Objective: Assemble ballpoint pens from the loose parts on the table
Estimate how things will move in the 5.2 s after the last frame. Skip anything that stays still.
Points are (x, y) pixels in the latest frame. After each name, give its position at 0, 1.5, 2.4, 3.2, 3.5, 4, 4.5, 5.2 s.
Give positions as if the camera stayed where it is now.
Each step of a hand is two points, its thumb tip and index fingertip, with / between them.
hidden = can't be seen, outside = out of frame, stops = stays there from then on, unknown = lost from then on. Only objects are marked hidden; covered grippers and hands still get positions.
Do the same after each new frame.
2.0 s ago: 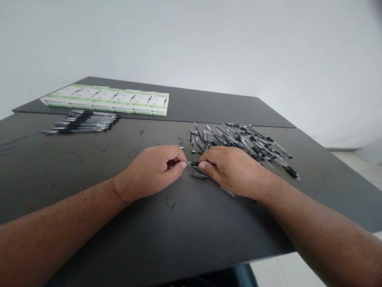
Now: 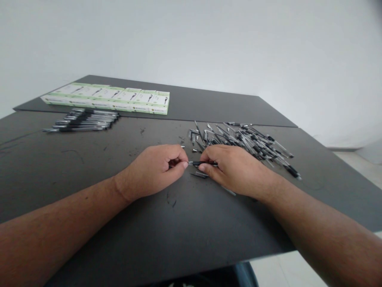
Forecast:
right hand: (200, 167)/(199, 165) (199, 166)/(199, 167) (199, 168)/(198, 164) (198, 168)/(198, 165) (199, 169)/(198, 164) (199, 168)/(199, 168) (200, 165)/(200, 169) (204, 159)/(201, 160)

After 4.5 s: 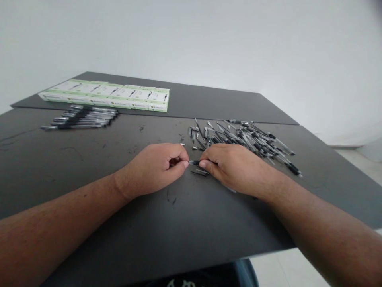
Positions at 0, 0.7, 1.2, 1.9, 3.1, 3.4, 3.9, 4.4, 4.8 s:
right hand: (200, 163)/(200, 167) (205, 157)/(201, 158) stops

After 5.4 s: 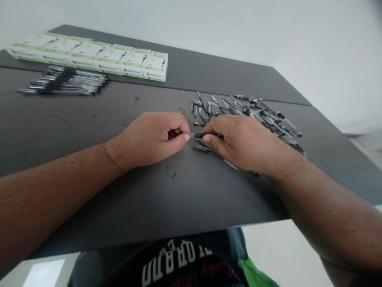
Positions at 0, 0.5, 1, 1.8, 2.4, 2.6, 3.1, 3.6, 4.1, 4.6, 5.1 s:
clear pen barrel with black grip: (202, 136) (204, 137) (202, 137) (205, 138) (205, 138) (202, 138) (202, 139) (207, 124) (207, 126) stops
left hand: (185, 137)/(183, 140) (183, 138)/(182, 141) (184, 138)/(182, 141) (184, 138)/(183, 141) (184, 137)/(184, 141) (184, 138)/(184, 142) (185, 138)/(184, 139) (178, 126)/(186, 122) (174, 128)/(180, 128) (168, 127)/(174, 126) (166, 127)/(167, 129)
right hand: (204, 139)/(201, 138) (203, 139)/(202, 137) (202, 139)/(202, 141) (202, 141)/(200, 137) (202, 141)/(200, 138) (202, 140)/(201, 142) (202, 140)/(201, 143) (210, 126)/(206, 131) (209, 129)/(205, 132) stops

